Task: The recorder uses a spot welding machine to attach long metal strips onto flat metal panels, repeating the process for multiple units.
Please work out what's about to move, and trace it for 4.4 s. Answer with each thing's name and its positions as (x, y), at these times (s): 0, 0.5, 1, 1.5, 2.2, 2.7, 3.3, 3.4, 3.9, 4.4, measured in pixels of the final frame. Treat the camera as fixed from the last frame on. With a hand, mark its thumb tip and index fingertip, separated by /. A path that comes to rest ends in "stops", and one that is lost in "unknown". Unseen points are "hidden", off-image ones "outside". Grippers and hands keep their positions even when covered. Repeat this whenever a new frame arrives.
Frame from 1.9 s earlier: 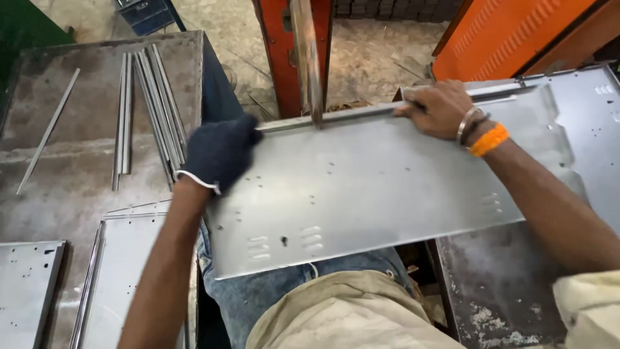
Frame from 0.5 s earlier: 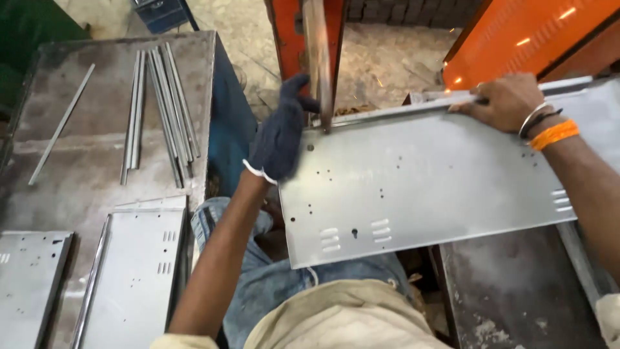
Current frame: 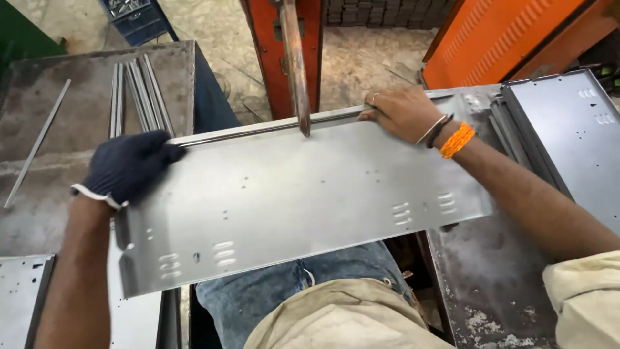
grey sheet-metal panel with vent slots: (305, 192) (253, 200) (250, 200) (259, 203) (198, 224) (222, 227) (268, 244) (267, 242) (235, 265) (125, 308)
long flat metal spacer bar: (310, 117) (242, 132) (237, 139) (240, 141) (189, 148) (207, 161) (251, 194) (251, 195) (337, 190) (295, 213)
thin metal strip: (305, 124) (242, 138) (236, 145) (240, 146) (189, 154) (206, 168) (251, 199) (251, 200) (232, 215) hidden
left hand: (182, 152)/(170, 152) (281, 134)/(270, 128) (278, 137)/(266, 137) (277, 139)/(269, 138) (233, 151)/(210, 151) (251, 165)/(225, 168) (287, 209)/(269, 188) (289, 210)/(270, 194) (259, 211)/(248, 205) (67, 294)/(61, 301)
right hand: (362, 116)/(375, 109) (318, 125)/(336, 126) (333, 127)/(337, 120) (328, 128)/(335, 121) (340, 126)/(321, 113) (366, 140)/(356, 134) (345, 181)/(339, 160) (315, 195)/(319, 166) (371, 188)/(370, 172) (328, 219)/(335, 218)

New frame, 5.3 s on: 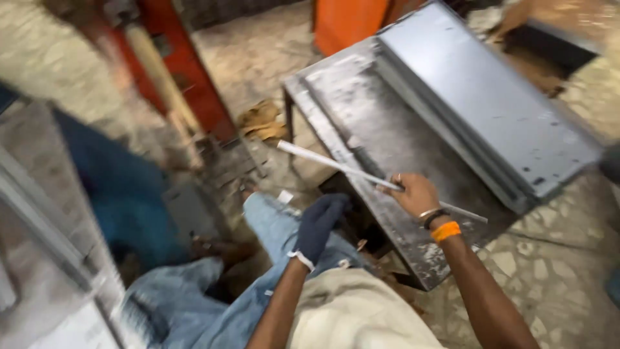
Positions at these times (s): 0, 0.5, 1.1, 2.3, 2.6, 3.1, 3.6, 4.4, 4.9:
grey sheet-metal panel with vent slots: (484, 97) (484, 97) (473, 92) (370, 132) (301, 139) (206, 184) (186, 177) (197, 187) (196, 189)
long flat metal spacer bar: (380, 181) (451, 114) (458, 122) (412, 90) (345, 64) (262, 92) (261, 93) (200, 104) (236, 107)
left hand: (340, 206)/(347, 200) (345, 185)/(352, 188) (378, 191)/(383, 194) (348, 171)/(347, 153) (290, 196)/(286, 171) (195, 252)/(190, 223) (136, 236)/(77, 170) (25, 193)/(17, 175) (89, 277)/(84, 281)
right hand: (382, 192)/(391, 191) (440, 116)/(452, 110) (431, 118)/(441, 113) (403, 95)/(410, 85) (351, 91)/(341, 86) (285, 114)/(285, 111) (255, 93)/(263, 85) (213, 95)/(232, 88) (240, 110)/(270, 112)

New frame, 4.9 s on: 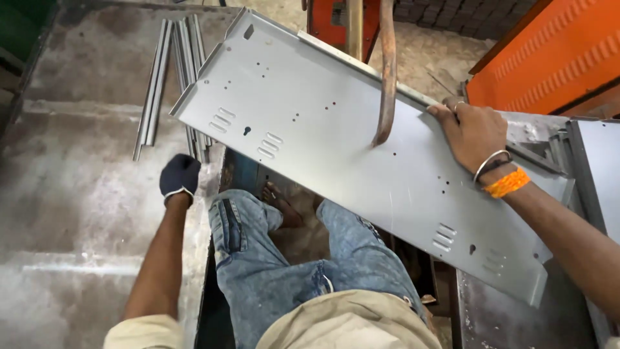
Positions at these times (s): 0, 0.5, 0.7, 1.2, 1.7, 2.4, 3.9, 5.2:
grey sheet-metal panel with vent slots: (373, 155) (370, 156) (374, 154) (371, 146) (368, 149) (376, 154) (378, 152) (372, 198)
long flat metal spacer bar: (426, 102) (429, 105) (427, 102) (404, 80) (394, 75) (404, 81) (387, 83) (387, 125)
thin metal strip: (184, 92) (186, 89) (182, 117) (149, 106) (233, 138) (392, 89) (381, 90) (380, 130)
left hand: (198, 160)/(192, 160) (196, 162)/(192, 166) (187, 188)/(189, 196) (130, 217)/(139, 210) (121, 170)/(117, 162) (289, 94)/(269, 92) (249, 89)/(248, 74) (255, 137)/(247, 128)
right hand: (432, 108)/(451, 124) (436, 113)/(453, 128) (437, 109)/(452, 122) (410, 85)/(431, 74) (403, 74)/(410, 72) (405, 89)/(410, 80) (402, 84)/(400, 77) (400, 130)/(412, 127)

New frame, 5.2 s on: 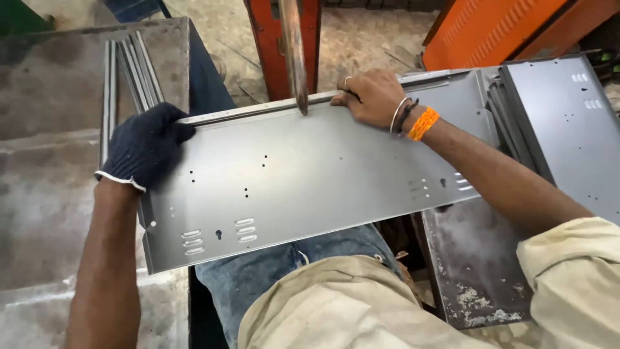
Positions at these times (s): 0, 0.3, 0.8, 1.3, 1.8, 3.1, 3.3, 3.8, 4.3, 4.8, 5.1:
grey sheet-metal panel with vent slots: (320, 170) (317, 171) (333, 172) (377, 166) (404, 160) (297, 176) (285, 169) (240, 186) (241, 184) (215, 199) (178, 207)
long flat metal spacer bar: (320, 97) (321, 97) (337, 105) (377, 94) (402, 88) (308, 101) (307, 98) (228, 117) (229, 122) (203, 124) (160, 138)
thin metal strip: (318, 104) (319, 104) (337, 111) (375, 100) (399, 95) (307, 107) (307, 104) (228, 124) (228, 127) (203, 130) (159, 145)
left hand: (191, 129)/(182, 122) (190, 130)/(179, 124) (202, 133)/(186, 124) (245, 125)/(243, 116) (267, 108)/(263, 104) (173, 131)/(159, 127) (213, 117)/(195, 94) (272, 115)/(254, 115) (270, 119)/(247, 124) (259, 122)/(238, 124) (210, 139)/(190, 140)
right hand: (334, 99)/(346, 95) (335, 101)/(348, 97) (345, 106)/(352, 100) (379, 105)/(404, 97) (400, 95)/(426, 87) (371, 98)/(383, 92) (365, 98)/(379, 99) (335, 102)/(348, 98) (329, 105)/(335, 100) (328, 109)/(335, 103) (339, 112)/(324, 103)

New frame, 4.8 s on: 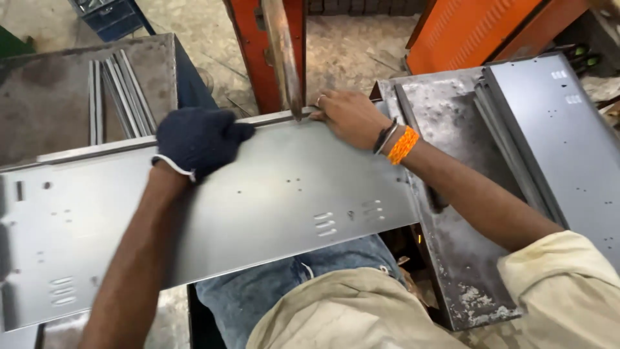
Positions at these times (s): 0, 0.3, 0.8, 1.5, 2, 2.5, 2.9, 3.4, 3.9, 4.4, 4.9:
grey sheet-metal panel with vent slots: (208, 208) (173, 214) (204, 187) (259, 227) (233, 256) (110, 324) (147, 251) stops
grey sheet-metal panel with vent slots: (557, 141) (557, 141) (557, 141) (557, 141) (557, 141) (557, 141) (557, 141) (557, 141) (573, 146) (510, 163) (440, 137)
long flat metal spacer bar: (194, 134) (150, 150) (183, 149) (241, 183) (309, 165) (316, 185) (289, 208) (488, 196) (533, 164) (479, 152) (491, 98)
thin metal strip: (194, 140) (150, 157) (183, 155) (240, 187) (228, 204) hidden hidden hidden hidden hidden hidden
left hand: (250, 128)/(229, 132) (202, 148)/(182, 150) (216, 148)/(194, 154) (270, 194)/(250, 186) (246, 201)/(237, 195) (70, 287)/(67, 292) (224, 217)/(230, 210) (399, 190)/(400, 193) (423, 182)/(423, 188) (477, 192)/(472, 175) (390, 152)/(389, 124)
right hand: (319, 111)/(325, 105) (329, 113)/(314, 105) (344, 109)/(328, 92) (330, 168)/(326, 146) (313, 168)/(317, 161) (359, 190)/(362, 192) (327, 210)/(332, 206) (460, 174)/(471, 173) (512, 155)/(526, 152) (469, 158)/(475, 159) (487, 130)/(478, 126)

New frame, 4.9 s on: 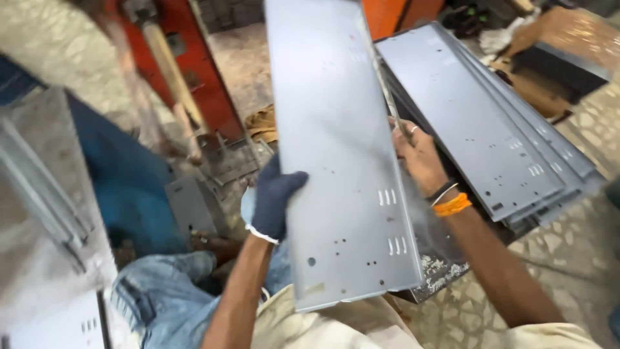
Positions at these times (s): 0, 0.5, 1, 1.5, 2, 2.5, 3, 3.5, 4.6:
grey sheet-metal panel with vent slots: (339, 155) (219, 194) (192, 173) (193, 189) (194, 186) (209, 189) (209, 191) (218, 185) (206, 175)
long flat metal spacer bar: (389, 102) (277, 104) (303, 110) (199, 110) (210, 109) (241, 116) (240, 117) (241, 112) (193, 103)
thin metal strip: hidden hidden hidden hidden hidden (37, 210) (42, 220) (32, 242) (66, 219)
left hand: (302, 179)/(298, 151) (193, 234)/(185, 207) (107, 217)/(70, 187) (99, 197)/(72, 163) outside (95, 265)/(78, 261) (83, 288)/(78, 295) (55, 290)/(65, 293) outside
right hand: (393, 132)/(388, 129) (290, 146)/(285, 133) (273, 119)/(273, 110) (198, 113)/(194, 96) (214, 114)/(220, 107) (239, 123)/(248, 117) (241, 124)/(250, 118) (238, 117)/(245, 110) (199, 106)/(197, 97)

